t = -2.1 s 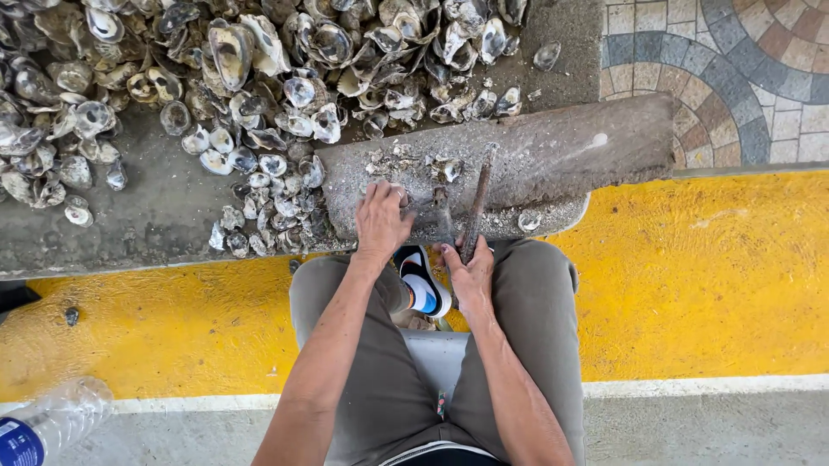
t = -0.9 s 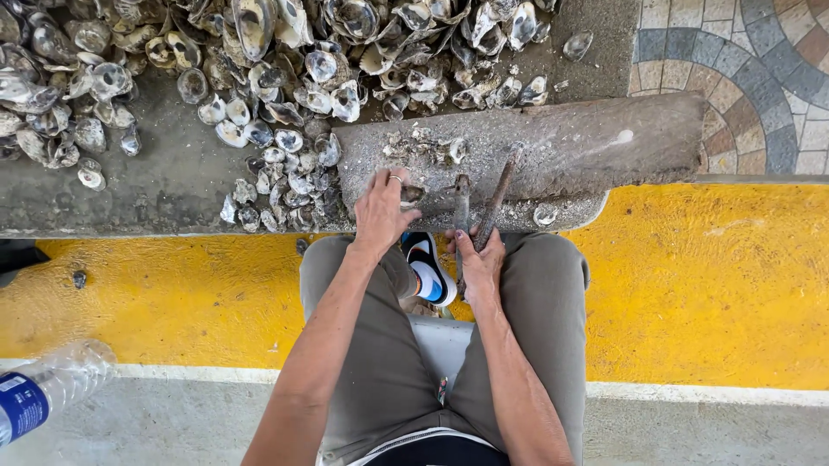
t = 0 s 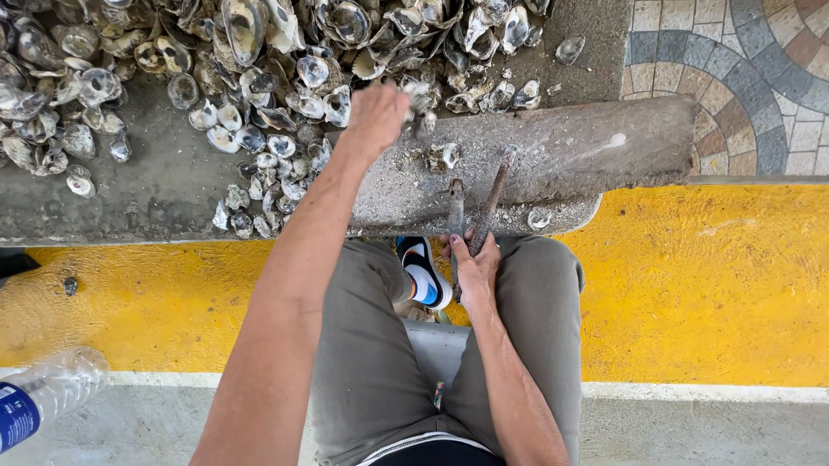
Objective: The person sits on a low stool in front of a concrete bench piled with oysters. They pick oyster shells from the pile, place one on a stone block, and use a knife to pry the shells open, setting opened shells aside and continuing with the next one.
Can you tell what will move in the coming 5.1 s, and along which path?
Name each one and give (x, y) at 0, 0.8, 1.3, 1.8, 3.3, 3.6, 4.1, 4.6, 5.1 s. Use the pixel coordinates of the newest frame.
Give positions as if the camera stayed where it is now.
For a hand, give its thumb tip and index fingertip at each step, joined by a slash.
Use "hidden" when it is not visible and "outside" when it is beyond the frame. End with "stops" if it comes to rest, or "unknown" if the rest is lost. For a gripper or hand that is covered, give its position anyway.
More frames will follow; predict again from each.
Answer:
flat metal oyster knife: (456, 216) (456, 217) (466, 220) (462, 220) (460, 220) (460, 219) (462, 220) (446, 217) (399, 184)
rusty metal rod: (491, 205) (491, 205) (503, 211) (496, 214) (492, 215) (493, 214) (496, 213) (484, 207) (475, 199)
rough gray oyster shell: (443, 155) (443, 155) (434, 164) (407, 182) (308, 182) (320, 163) hidden hidden hidden
gray and white oyster: hidden hidden (375, 159) (375, 159) (375, 159) (375, 159) (409, 170) (410, 184) (410, 184)
left hand: (390, 118)/(389, 119) (387, 147)/(383, 131) (432, 168)/(435, 166) (415, 187)/(401, 177) (307, 182)/(300, 171) (338, 174)/(321, 157) (400, 189)/(400, 186) (453, 235)/(449, 232) (386, 188)/(401, 197)

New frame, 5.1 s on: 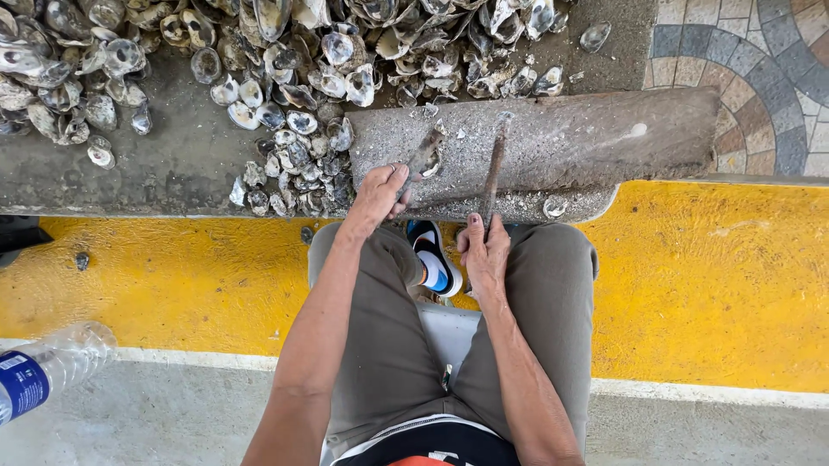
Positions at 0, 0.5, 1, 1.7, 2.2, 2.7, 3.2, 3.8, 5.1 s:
flat metal oyster knife: (417, 164) (420, 161) (422, 158) (428, 159) (427, 154) (436, 163) (441, 184) (437, 187) (459, 175)
rusty metal rod: (492, 181) (484, 174) (464, 163) (453, 164) (451, 155) (464, 174) (452, 183) (451, 181) (480, 159)
gray and white oyster: (429, 162) (429, 162) (429, 162) (429, 162) (429, 162) (425, 167) (421, 171) (418, 168) (400, 128)
left hand: (404, 168)/(418, 178) (410, 166)/(416, 178) (411, 165)/(418, 177) (419, 165)/(418, 176) (415, 165)/(414, 175) (433, 177)/(431, 177) (432, 176)/(423, 162) (424, 173)/(415, 161) (405, 144)/(393, 134)
right hand: (473, 215)/(469, 228) (476, 214)/(465, 224) (466, 208)/(475, 196) (467, 206)/(480, 166) (462, 209)/(468, 167) (442, 215)/(456, 209) (437, 220)/(444, 215) (435, 218)/(439, 212) (444, 207)/(467, 193)

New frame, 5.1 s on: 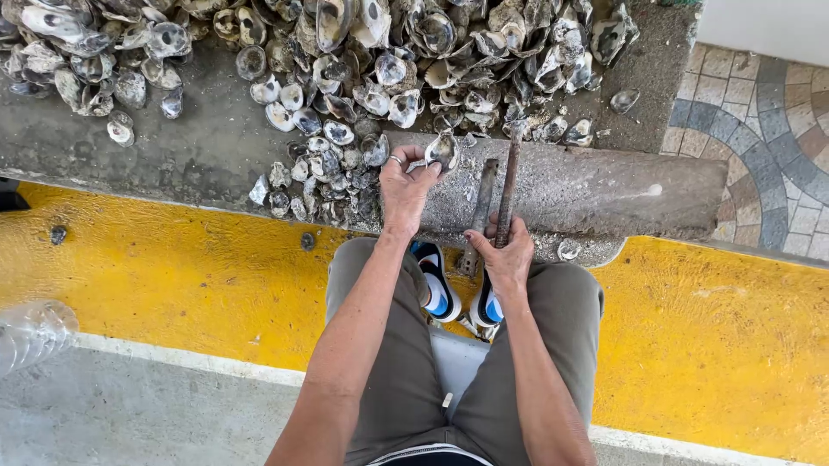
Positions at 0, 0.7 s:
gray and white oyster: (442, 151) (422, 173)
left hand: (437, 166)/(427, 154) (413, 180)/(410, 177)

